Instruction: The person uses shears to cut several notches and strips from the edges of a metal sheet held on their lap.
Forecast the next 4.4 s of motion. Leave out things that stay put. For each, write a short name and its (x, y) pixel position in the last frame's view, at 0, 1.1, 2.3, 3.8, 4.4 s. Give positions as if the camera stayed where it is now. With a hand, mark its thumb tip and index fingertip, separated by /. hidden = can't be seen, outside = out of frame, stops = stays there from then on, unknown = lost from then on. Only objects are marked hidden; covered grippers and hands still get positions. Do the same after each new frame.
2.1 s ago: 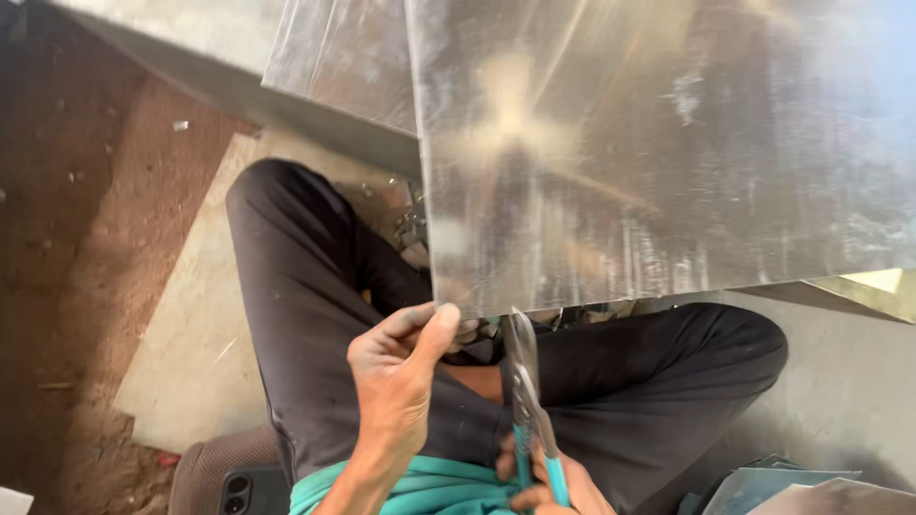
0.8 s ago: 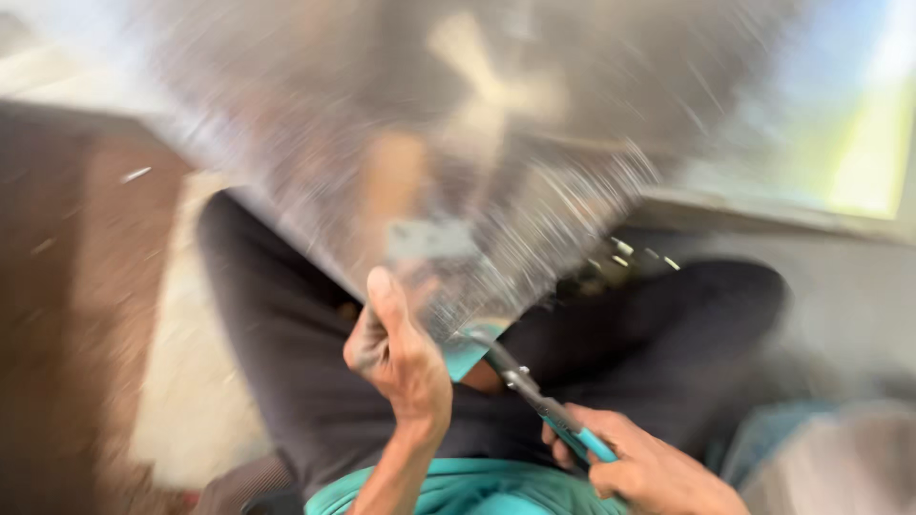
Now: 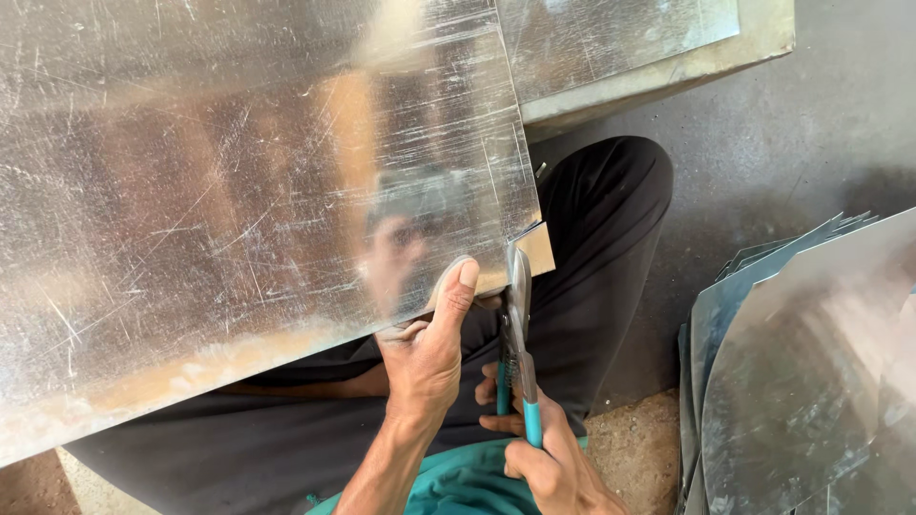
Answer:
teal-handled metal shears: (520, 351) (555, 365) (345, 381) (577, 350) (579, 332)
scratched shiny metal sheet: (250, 179) (58, 200) (158, 163) (390, 137) (286, 118)
left hand: (468, 276)/(426, 233) (267, 354)/(245, 319) (290, 326)/(304, 312) (533, 275)/(493, 240) (483, 269)/(469, 271)
right hand: (515, 448)/(485, 372) (570, 418)/(567, 411) (452, 443)/(434, 391) (558, 441)/(535, 370) (599, 387)/(606, 361)

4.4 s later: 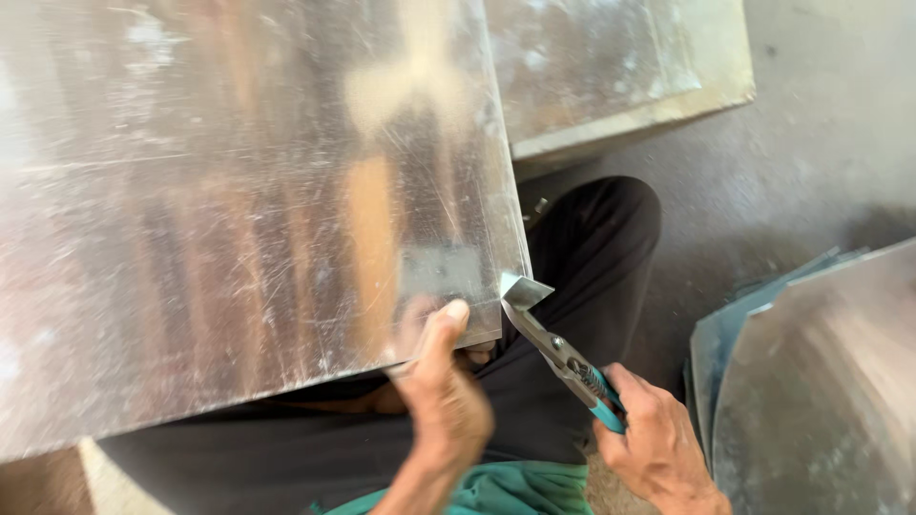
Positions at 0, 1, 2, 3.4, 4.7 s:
teal-handled metal shears: (568, 360) (492, 414) (489, 411) (448, 371) (281, 409)
scratched shiny metal sheet: (250, 193) (112, 158) outside (761, 316) (761, 316)
shiny metal sheet with white smudges: (594, 60) (594, 60) (594, 60) (336, 5) (315, 64)
left hand: (470, 301)/(458, 302) (401, 356)/(385, 325) (609, 324)/(608, 312) (232, 343)/(251, 324) (133, 260)/(187, 316)
right hand: (597, 414)/(603, 387) (538, 418)/(537, 387) (743, 449)/(729, 442) (520, 368)/(508, 373) (464, 433)/(458, 424)

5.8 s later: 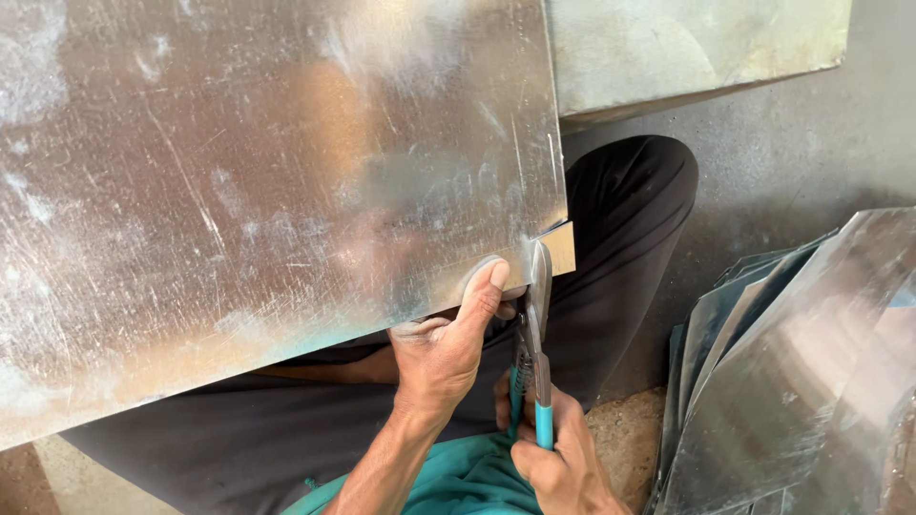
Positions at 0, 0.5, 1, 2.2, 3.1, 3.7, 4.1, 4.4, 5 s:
teal-handled metal shears: (535, 348) (553, 356) (531, 393) (285, 404) (585, 404) (626, 356) (631, 354) (646, 396) (548, 377)
shiny metal sheet with white smudges: (279, 179) (197, 155) (126, 147) (427, 53) (230, 137) (311, 162) (314, 141) (245, 136) (94, 157)
left hand: (497, 278)/(495, 262) (482, 256)/(478, 247) outside/(1, 349) (245, 327)/(264, 310) (452, 297)/(458, 285) (546, 278)/(530, 257) (554, 276)/(539, 252) (548, 237)/(549, 247) outside
right hand: (524, 450)/(503, 394) (600, 403)/(613, 380) (559, 420)/(554, 410) (474, 459)/(437, 396) (579, 471)/(549, 402) (565, 472)/(544, 375) (589, 425)/(591, 381) (603, 440)/(616, 441) (571, 414)/(562, 399)

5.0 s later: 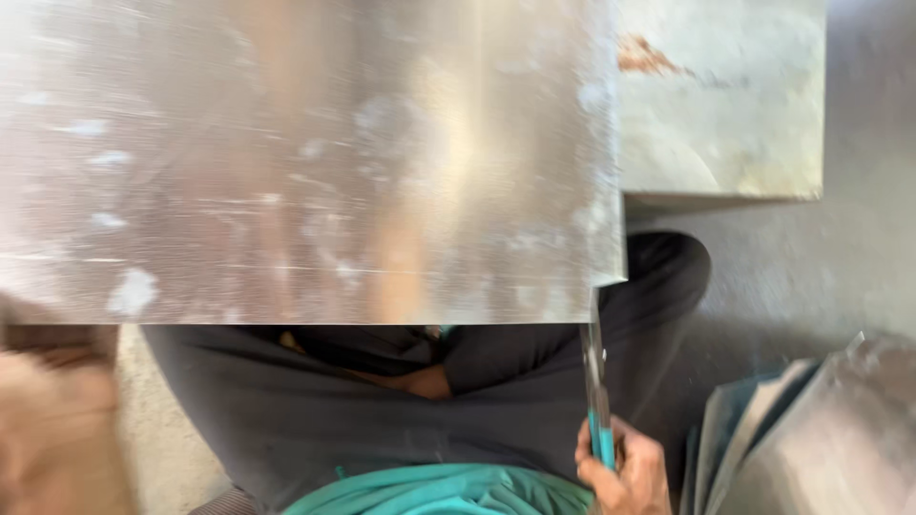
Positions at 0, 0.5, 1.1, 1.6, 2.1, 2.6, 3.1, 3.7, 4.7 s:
teal-handled metal shears: (598, 386) (520, 391) (408, 357) (419, 351) (559, 378) (573, 378) (578, 367) (623, 404) (530, 385)
shiny metal sheet with white smudges: (308, 160) (440, 102) (367, 126) (348, 120) (285, 140) (408, 176) (422, 183) (350, 165) (469, 127)
left hand: (64, 300)/(63, 278) (334, 290)/(357, 292) (288, 299)/(302, 287) (257, 195)/(284, 225) (417, 284)/(416, 346) (553, 290)/(548, 279) (556, 293)/(551, 281) (594, 280)/(591, 270) (368, 293)/(381, 285)
right hand: (594, 460)/(587, 445) (519, 472)/(505, 435) (420, 450)/(393, 390) (423, 434)/(418, 425) (562, 467)/(530, 418) (558, 480)/(545, 413) (560, 445)/(542, 410) (597, 448)/(599, 431) (526, 410)/(505, 425)

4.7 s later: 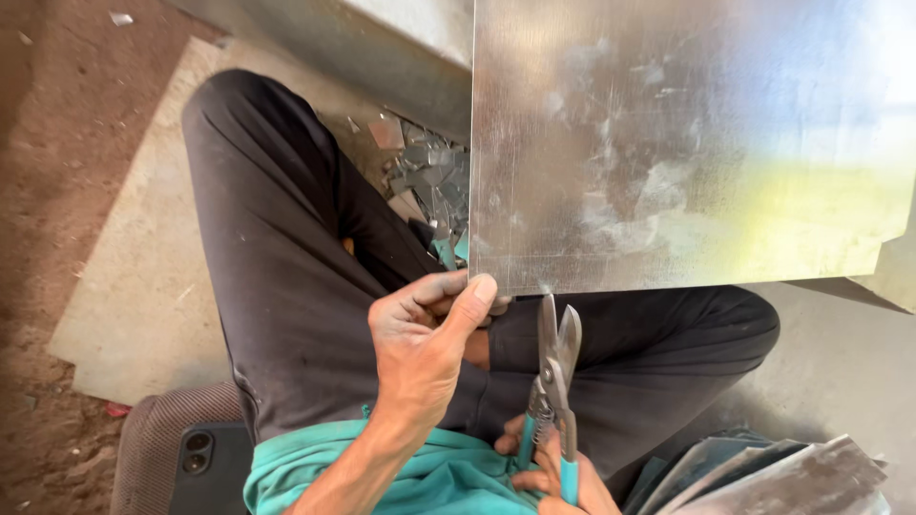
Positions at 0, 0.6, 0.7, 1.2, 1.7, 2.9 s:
teal-handled metal shears: (554, 398) (531, 369) (532, 371) (531, 358) (602, 401) (619, 406)
shiny metal sheet with white smudges: (687, 143) (672, 152) (669, 154) (675, 149) (533, 51) (601, 134)
left hand: (485, 286)/(492, 277) (491, 286)/(494, 277) (492, 289)/(495, 279) (500, 192)/(481, 240) (532, 247)/(515, 316) (662, 328)/(643, 301)
right hand: (554, 425)/(513, 429) (541, 477)/(512, 393) (538, 465)/(514, 397) (530, 442)/(524, 435) (611, 491)/(567, 442) (637, 476)/(648, 455)

